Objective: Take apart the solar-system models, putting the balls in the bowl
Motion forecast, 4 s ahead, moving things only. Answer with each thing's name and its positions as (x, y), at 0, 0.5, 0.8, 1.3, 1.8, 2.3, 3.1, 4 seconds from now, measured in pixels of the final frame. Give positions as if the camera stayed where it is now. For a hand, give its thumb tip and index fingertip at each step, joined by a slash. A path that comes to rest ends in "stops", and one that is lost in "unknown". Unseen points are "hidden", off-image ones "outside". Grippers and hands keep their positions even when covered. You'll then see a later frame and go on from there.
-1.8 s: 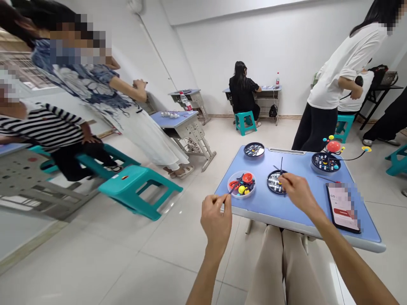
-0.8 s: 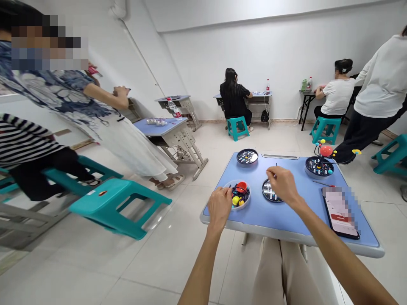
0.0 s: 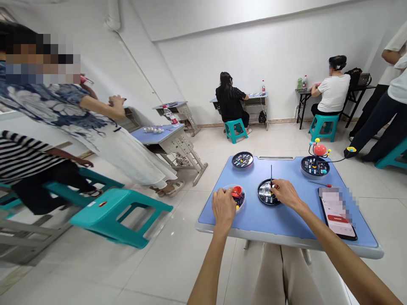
thin black rod: (272, 173) (272, 173) (272, 173) (272, 173) (272, 173) (272, 173) (286, 174) (293, 179)
left hand: (229, 194)/(233, 189) (227, 193)/(235, 192) (230, 195)/(235, 195) (226, 204)/(231, 209) (256, 204)/(259, 207) (269, 193)/(271, 194) (269, 193)/(271, 192) (270, 192)/(271, 189)

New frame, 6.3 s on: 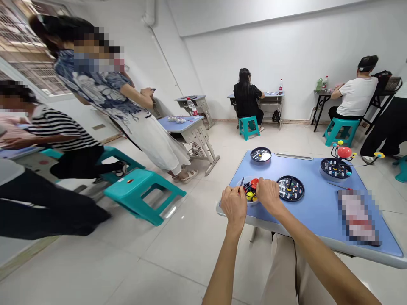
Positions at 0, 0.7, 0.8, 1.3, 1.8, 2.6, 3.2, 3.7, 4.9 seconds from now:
left hand: (240, 187)/(240, 189) (242, 187)/(243, 189) (242, 187)/(243, 189) (242, 188)/(244, 190) (285, 197)/(284, 191) (289, 191)/(285, 182) (296, 200)/(283, 176) (297, 199)/(284, 176) (301, 200)/(283, 177)
right hand: (261, 183)/(260, 186) (260, 188)/(257, 190) (258, 190)/(255, 193) (260, 196)/(256, 200) (300, 180)/(296, 179) (289, 182)/(288, 188) (291, 186)/(291, 191) stops

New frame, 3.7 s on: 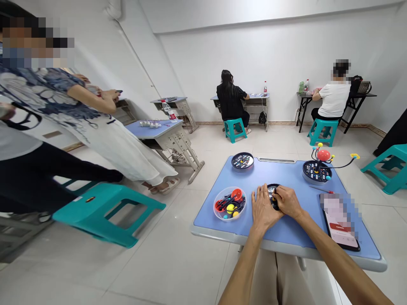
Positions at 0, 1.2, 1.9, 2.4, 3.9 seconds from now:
left hand: (282, 209)/(268, 184) (285, 210)/(266, 185) (284, 209)/(267, 185) (286, 210)/(267, 185) (283, 219)/(275, 199)
right hand: (275, 192)/(276, 200) (275, 194)/(278, 201) (274, 195)/(278, 199) (275, 196)/(274, 199) (243, 200)/(245, 202)

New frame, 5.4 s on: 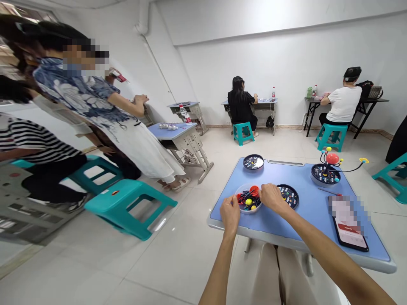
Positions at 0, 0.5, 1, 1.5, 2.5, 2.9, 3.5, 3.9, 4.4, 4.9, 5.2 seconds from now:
black round printed base: (287, 197) (287, 197) (290, 193) (250, 195) (249, 197) (246, 199) (248, 198) (247, 199) (246, 200) (266, 183) (273, 168)
clear plastic bowl of parts: (248, 199) (249, 199) (250, 200) (250, 205) (248, 206) (246, 208) (248, 208) (246, 208) (245, 209) (265, 191) (272, 173)
left hand: (234, 196)/(238, 198) (235, 195)/(238, 197) (234, 196)/(237, 196) (236, 194)/(238, 192) (235, 197)/(236, 194) (234, 197)/(236, 198) (235, 196)/(236, 195) (252, 213)/(230, 192) (254, 213)/(231, 192) (264, 204)/(249, 186) (262, 205)/(250, 189)
right hand: (263, 190)/(263, 193) (265, 186)/(267, 189) (303, 188)/(301, 189) (266, 188)/(263, 190) (264, 189)/(260, 190) (259, 191)/(257, 189) (257, 187)/(260, 188) (243, 210)/(238, 186) (241, 215)/(238, 190) (262, 193)/(263, 175) (267, 174)/(271, 162)

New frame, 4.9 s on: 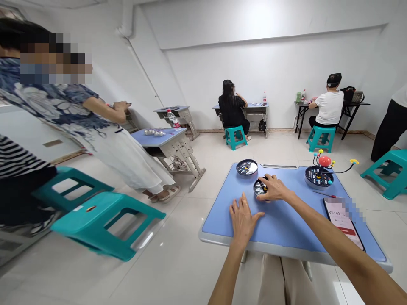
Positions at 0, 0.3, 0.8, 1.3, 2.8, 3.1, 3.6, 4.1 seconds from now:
black round printed base: (261, 188) (268, 172) (264, 168) (270, 168) stops
clear plastic bowl of parts: (261, 197) (268, 178) (269, 176) (271, 174) hidden hidden hidden hidden
solar-system model with red sun and planets: (321, 174) (321, 174) (321, 174) (321, 174) (275, 200) (268, 204) (260, 204) (261, 203)
left hand: (260, 211)/(245, 193) (259, 211)/(246, 196) (257, 211)/(245, 196) (280, 187)/(276, 181) (265, 202)/(266, 195) (256, 207)/(256, 199) (261, 219)/(242, 197) (268, 219)/(245, 194)
right hand: (258, 199)/(258, 181) (263, 179)/(265, 167) (258, 174)/(263, 160) (317, 205)/(319, 215) (291, 201)/(292, 208) (283, 206)/(283, 213) (274, 203)/(277, 210) (275, 203)/(276, 210)

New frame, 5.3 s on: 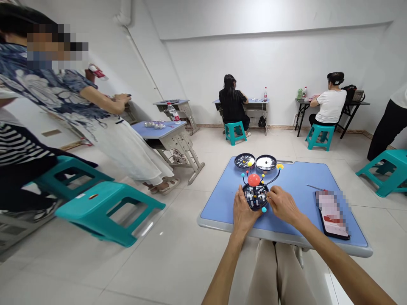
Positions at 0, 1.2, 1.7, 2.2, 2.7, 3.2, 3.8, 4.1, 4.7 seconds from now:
solar-system model with red sun and planets: (255, 192) (256, 190) (255, 192) (257, 194) (255, 201) (254, 203) (255, 201) stops
left hand: (263, 208)/(240, 185) (262, 205)/(239, 185) (262, 211)/(236, 190) (249, 209)/(238, 192) (253, 220)/(241, 197) (246, 215)/(239, 195) (249, 214)/(243, 196) stops
right hand: (268, 197)/(268, 199) (263, 200)/(263, 206) (270, 219)/(267, 222) (254, 206)/(248, 206) (259, 215)/(252, 219) (254, 215)/(250, 221) (254, 212)/(249, 217) (252, 214)/(250, 215) (257, 213)/(252, 219)

